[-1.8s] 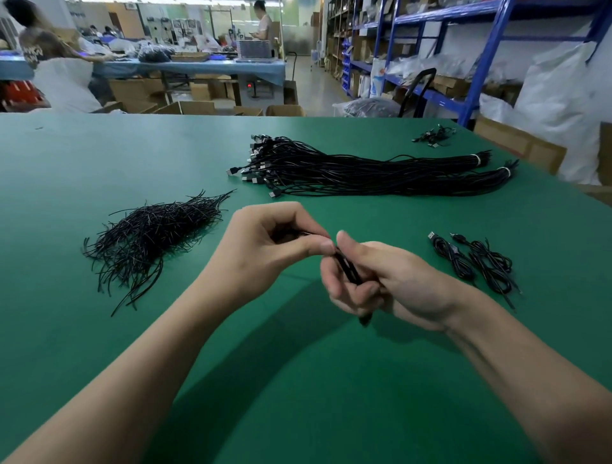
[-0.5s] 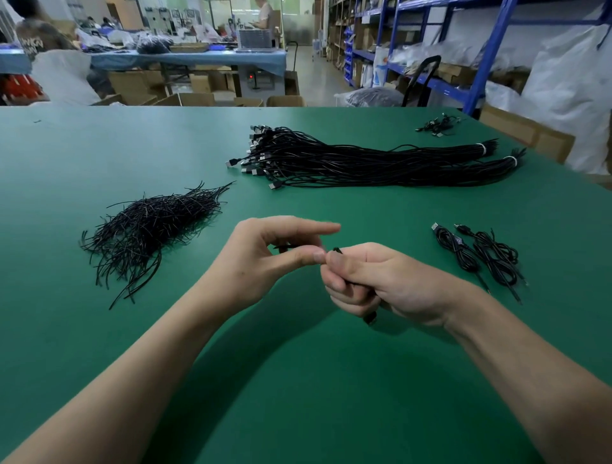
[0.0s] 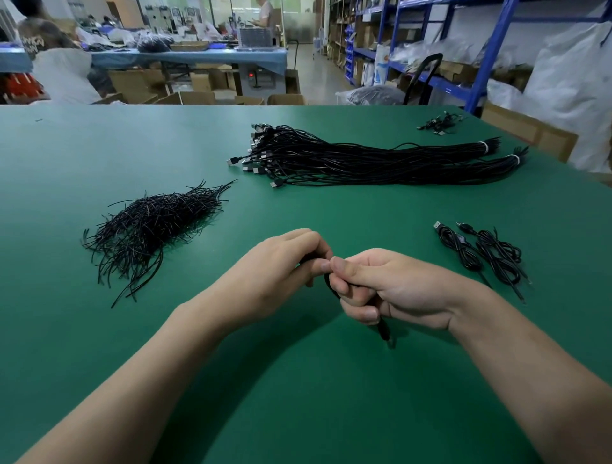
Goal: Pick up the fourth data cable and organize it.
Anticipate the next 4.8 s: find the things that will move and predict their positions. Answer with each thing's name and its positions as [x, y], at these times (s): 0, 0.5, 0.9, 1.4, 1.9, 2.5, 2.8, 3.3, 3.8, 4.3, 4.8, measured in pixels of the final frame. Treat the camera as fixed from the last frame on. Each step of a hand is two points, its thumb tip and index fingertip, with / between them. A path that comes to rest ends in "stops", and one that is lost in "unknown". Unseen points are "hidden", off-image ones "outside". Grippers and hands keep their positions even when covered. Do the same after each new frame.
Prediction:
black USB data cable: [342, 283] [344, 287] [339, 278] [341, 275] [335, 282] [342, 278] [340, 269] [336, 272] [329, 271] [324, 274] [336, 276]
left hand: [328, 261]/[323, 266] [331, 267]/[319, 281] [323, 251]/[316, 264] [321, 242]/[321, 253] [312, 249]/[311, 251] [320, 251]/[320, 253] [321, 242]/[322, 246] [311, 237]/[311, 239] [319, 266]/[325, 271] [324, 275]/[305, 291] [327, 273]/[314, 286]
right hand: [327, 260]/[347, 293] [330, 254]/[347, 287] [334, 242]/[306, 281] [333, 250]/[339, 288] [318, 266]/[320, 290] [312, 278]/[328, 307] [335, 251]/[351, 283] [330, 253]/[334, 286] [321, 274]/[345, 277] [313, 282]/[336, 282] [330, 281]/[340, 299]

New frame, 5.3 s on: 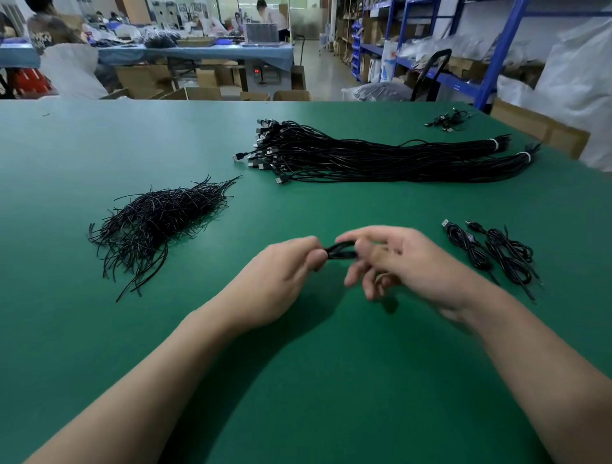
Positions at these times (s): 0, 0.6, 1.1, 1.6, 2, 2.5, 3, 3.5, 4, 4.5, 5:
black USB data cable: [341, 252] [345, 245] [343, 256] [336, 257] [344, 260] [335, 265] [330, 265] [322, 255] [326, 269] [347, 250] [347, 252]
left hand: [323, 249]/[313, 272] [338, 242]/[341, 275] [272, 214]/[288, 226] [329, 251]/[332, 247] [338, 256]/[347, 249] [331, 257]/[346, 249] [324, 257]/[331, 269] [322, 251]/[336, 257] [325, 248]/[324, 268] [288, 231]/[288, 240] [164, 266]/[165, 263]
right hand: [352, 241]/[339, 245] [342, 234]/[327, 246] [339, 239]/[328, 258] [330, 245]/[322, 265] [340, 247]/[323, 267] [332, 249]/[312, 283] [328, 255]/[319, 290] [324, 259]/[332, 289] [321, 267]/[316, 296] [339, 245]/[345, 273] [341, 247]/[345, 275]

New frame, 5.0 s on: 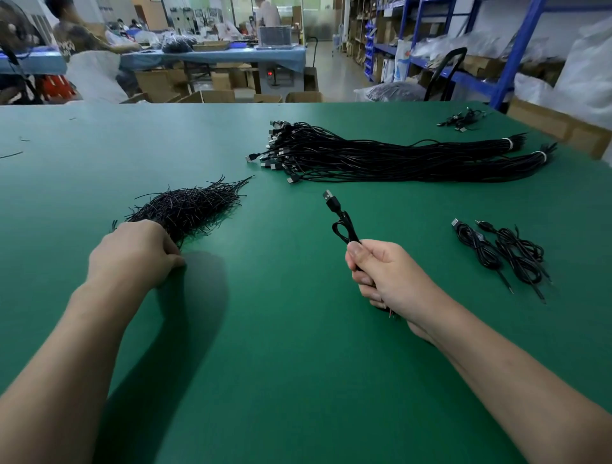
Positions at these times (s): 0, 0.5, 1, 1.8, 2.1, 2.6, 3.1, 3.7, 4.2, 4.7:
black USB data cable: [355, 249] [353, 248] [353, 249] [350, 242] [353, 244] [352, 240] [346, 244] [345, 242] [340, 252] [337, 253]
black twist tie: hidden [189, 250] [197, 249] [304, 242] [353, 239] [347, 244] [345, 237] [343, 238] [347, 254] [349, 258]
left hand: [181, 261]/[182, 258] [173, 247]/[180, 242] [196, 250]/[190, 250] [277, 237]/[282, 239] [340, 245]/[345, 249] [337, 254]/[348, 246] [333, 252]/[346, 246] [331, 253]/[338, 246] [336, 260]/[337, 259] [339, 256]/[340, 268]
right hand: [350, 244]/[353, 271] [349, 246]/[352, 273] [348, 247]/[351, 273] [344, 239]/[349, 269] [350, 240]/[354, 267] [347, 240]/[346, 268] [342, 244]/[338, 270] [341, 241]/[347, 272] [335, 263]/[338, 281] [339, 271]/[327, 286]

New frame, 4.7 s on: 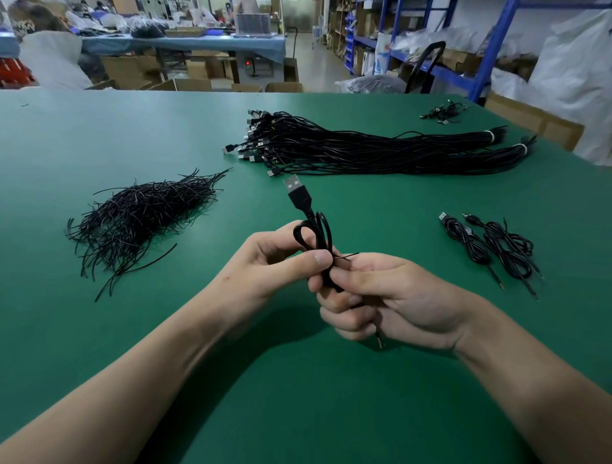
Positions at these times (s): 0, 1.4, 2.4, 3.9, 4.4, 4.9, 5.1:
black USB data cable: [324, 253] [313, 249] [318, 250] [325, 263] [331, 249] [346, 254] [349, 254]
black twist tie: [338, 258] [324, 249] [329, 245] [330, 261] [335, 250] [341, 251] [343, 248]
left hand: [327, 256]/[328, 268] [320, 248]/[331, 253] [321, 248]/[328, 256] [323, 261]/[326, 262] [338, 262]/[335, 240] [331, 250]/[335, 239] [330, 247]/[339, 230]
right hand: [327, 273]/[314, 291] [330, 247]/[335, 249] [332, 249]/[333, 245] [329, 262]/[338, 266] [336, 250]/[346, 265] [347, 259]/[346, 260] [343, 247]/[354, 255]

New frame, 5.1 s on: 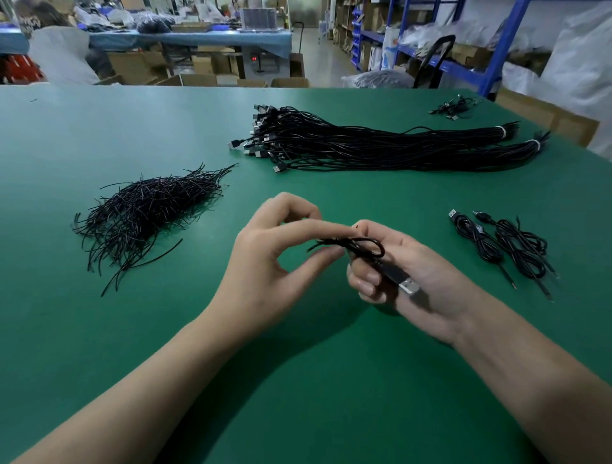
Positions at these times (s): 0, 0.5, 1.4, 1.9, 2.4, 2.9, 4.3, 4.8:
black USB data cable: [358, 251] [334, 257] [338, 250] [334, 247] [355, 245] [338, 252] [342, 247] [332, 230]
black twist tie: [351, 244] [341, 249] [344, 247] [340, 247] [349, 241] [343, 250] [342, 247] [336, 226]
left hand: [338, 243]/[347, 226] [343, 255]/[347, 255] [332, 228]/[331, 247] [340, 253]/[338, 240] [330, 230]/[329, 228] [336, 251]/[338, 256] [340, 247]/[336, 242] [324, 233]/[333, 238]
right hand: [352, 243]/[363, 251] [342, 248]/[347, 261] [345, 240]/[354, 258] [344, 242]/[356, 263] [354, 239]/[354, 256] [347, 247]/[357, 267] [347, 256]/[348, 264] [341, 241]/[344, 261]

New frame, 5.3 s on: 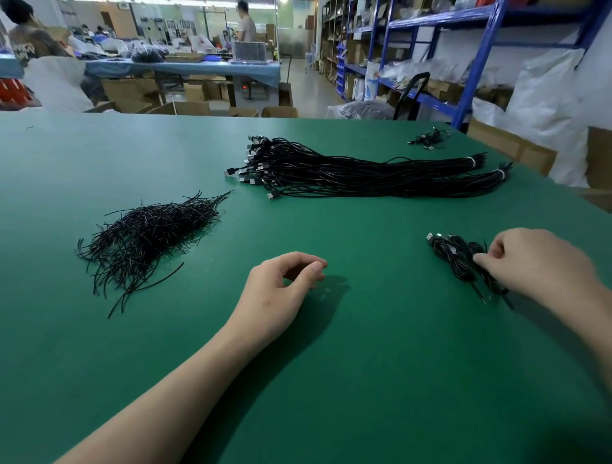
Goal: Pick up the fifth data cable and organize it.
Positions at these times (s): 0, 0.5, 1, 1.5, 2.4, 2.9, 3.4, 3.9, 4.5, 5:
black USB data cable: hidden hidden [324, 193] [264, 155] [321, 200] [333, 220] [338, 230] [323, 219] [328, 232] [362, 229]
left hand: [317, 264]/[327, 266] [290, 209]/[277, 191] [295, 186]/[290, 190] [228, 151]/[233, 155] [319, 272]/[313, 275] [320, 302]/[314, 278] [338, 242]/[346, 237] [324, 209]/[320, 213] [350, 269]/[340, 280] [355, 273]/[342, 292]
right hand: [479, 254]/[499, 271] [367, 224]/[364, 229] [335, 209]/[343, 193] [343, 194]/[347, 182] [321, 184]/[299, 199] [312, 221]/[295, 236] [298, 242]/[294, 268] [335, 239]/[341, 275] [358, 190]/[322, 203] [371, 192]/[351, 210]

